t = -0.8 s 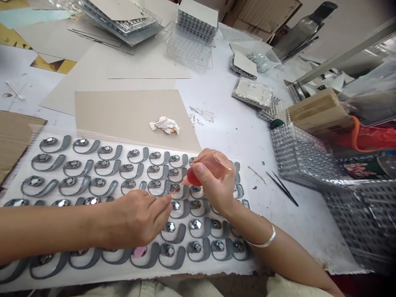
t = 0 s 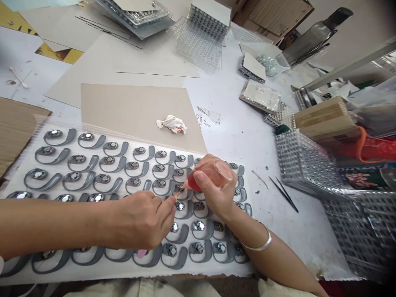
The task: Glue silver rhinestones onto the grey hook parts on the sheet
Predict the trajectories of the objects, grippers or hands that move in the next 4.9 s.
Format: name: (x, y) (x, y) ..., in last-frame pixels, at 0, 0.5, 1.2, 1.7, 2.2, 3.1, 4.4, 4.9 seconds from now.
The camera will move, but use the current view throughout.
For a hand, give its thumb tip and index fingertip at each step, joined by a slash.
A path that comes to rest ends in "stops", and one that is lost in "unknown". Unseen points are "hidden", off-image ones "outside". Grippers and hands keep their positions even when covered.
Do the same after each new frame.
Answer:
pink pen-shaped picker tool: (153, 233) (152, 232) (152, 232) (152, 232) (152, 232) (151, 231) (150, 219) (151, 209)
red squeeze glue bottle: (209, 176) (211, 175) (213, 176) (214, 179) (224, 183) (217, 183) (220, 192) (221, 192)
left hand: (164, 213)/(175, 208) (165, 212)/(175, 208) (164, 211)/(176, 207) (164, 213)/(176, 207) (161, 211)/(176, 208) (160, 211)/(174, 208) (153, 206)/(174, 204) (163, 201)/(173, 202)
right hand: (195, 169)/(197, 178) (197, 169)/(199, 176) (197, 170)/(199, 179) (197, 173)/(200, 179) (205, 176)/(208, 181) (199, 177)/(205, 182) (197, 189)/(204, 189) (198, 188)/(204, 191)

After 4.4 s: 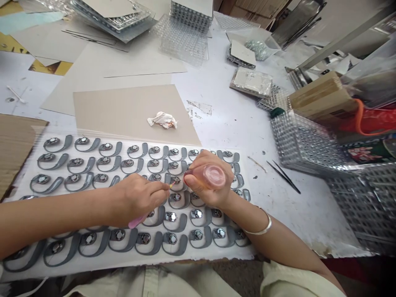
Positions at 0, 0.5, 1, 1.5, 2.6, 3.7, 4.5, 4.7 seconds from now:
pink pen-shaped picker tool: (147, 210) (147, 200) (145, 189) (145, 186) (149, 188) (146, 203) (146, 202) (153, 199)
red squeeze glue bottle: (206, 177) (207, 176) (206, 177) (204, 177) (230, 145) (210, 169) (213, 167) (241, 154)
left hand: (150, 199)/(168, 194) (157, 192)/(167, 192) (159, 187)/(168, 186) (160, 186)/(168, 185) (164, 187)/(170, 187) (152, 193)/(169, 191) (154, 192)/(170, 191) (158, 190)/(171, 192)
right hand: (185, 176)/(191, 175) (186, 175)/(191, 177) (185, 176)/(191, 178) (183, 177)/(188, 177) (240, 124)/(227, 141) (202, 165)/(200, 163) (202, 162)/(202, 163) (239, 137)/(238, 151)

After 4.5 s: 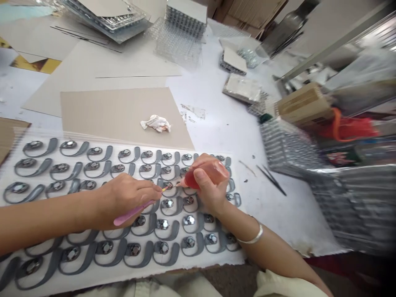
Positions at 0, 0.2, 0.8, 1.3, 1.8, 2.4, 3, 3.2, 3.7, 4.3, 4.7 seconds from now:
pink pen-shaped picker tool: (136, 210) (144, 207) stops
red squeeze glue bottle: (205, 174) (232, 162) (196, 149) (190, 152) (189, 152) (190, 151) (191, 152) stops
left hand: (145, 199)/(161, 198) (149, 197)/(162, 200) (146, 189)/(162, 184) (153, 191)/(163, 186) (154, 191)/(162, 186) (151, 191)/(162, 186) stops
right hand: (195, 169)/(194, 169) (230, 145)/(229, 159) (185, 141)/(186, 150) (176, 145)/(180, 156) (176, 146)/(180, 156) (177, 144)/(180, 155) (178, 147)/(181, 158) (182, 146)/(185, 156) (181, 146)/(184, 156) (184, 146)/(185, 156) (180, 147)/(182, 157)

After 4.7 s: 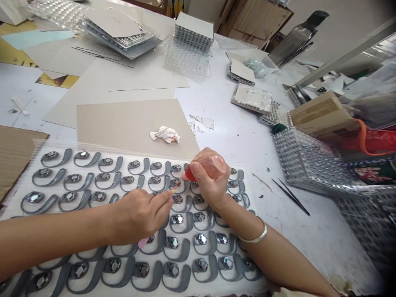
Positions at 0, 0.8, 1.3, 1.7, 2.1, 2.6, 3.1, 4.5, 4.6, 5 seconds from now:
pink pen-shaped picker tool: (153, 224) (151, 219) (151, 195) (152, 177) (151, 171) (150, 172) (148, 175) (159, 206) stops
red squeeze glue bottle: (205, 167) (208, 178) (208, 180) (206, 181) (205, 180) (206, 179) (210, 169) (201, 149) stops
left hand: (160, 208)/(171, 202) (155, 202)/(171, 198) (164, 192)/(173, 193) (165, 184)/(170, 185) (166, 182)/(169, 182) (166, 182)/(170, 182) (165, 183)/(170, 183) (163, 189)/(173, 184) stops
right hand: (191, 161)/(193, 171) (187, 173)/(195, 178) (185, 177)/(192, 180) (185, 176)/(191, 181) (186, 175)/(190, 179) (186, 174)/(192, 180) (192, 163)/(196, 172) (188, 143)/(192, 152) stops

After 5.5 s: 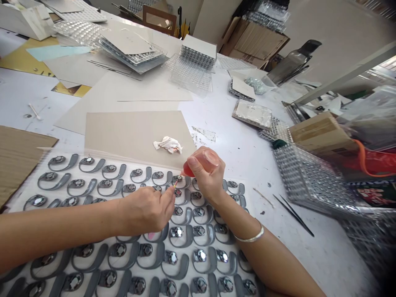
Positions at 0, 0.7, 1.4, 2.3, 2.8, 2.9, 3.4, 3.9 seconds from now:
pink pen-shaped picker tool: (159, 218) (159, 218) (159, 215) (154, 200) (154, 193) stops
red squeeze glue bottle: (201, 162) (202, 163) (204, 163) (204, 173) stops
left hand: (166, 200)/(173, 196) (165, 200)/(173, 196) (164, 200)/(172, 195) (159, 190)/(166, 191) (164, 188)/(170, 189) stops
right hand: (188, 156)/(192, 165) (190, 156)/(193, 166) (190, 158)/(195, 170) (185, 168)/(194, 174) stops

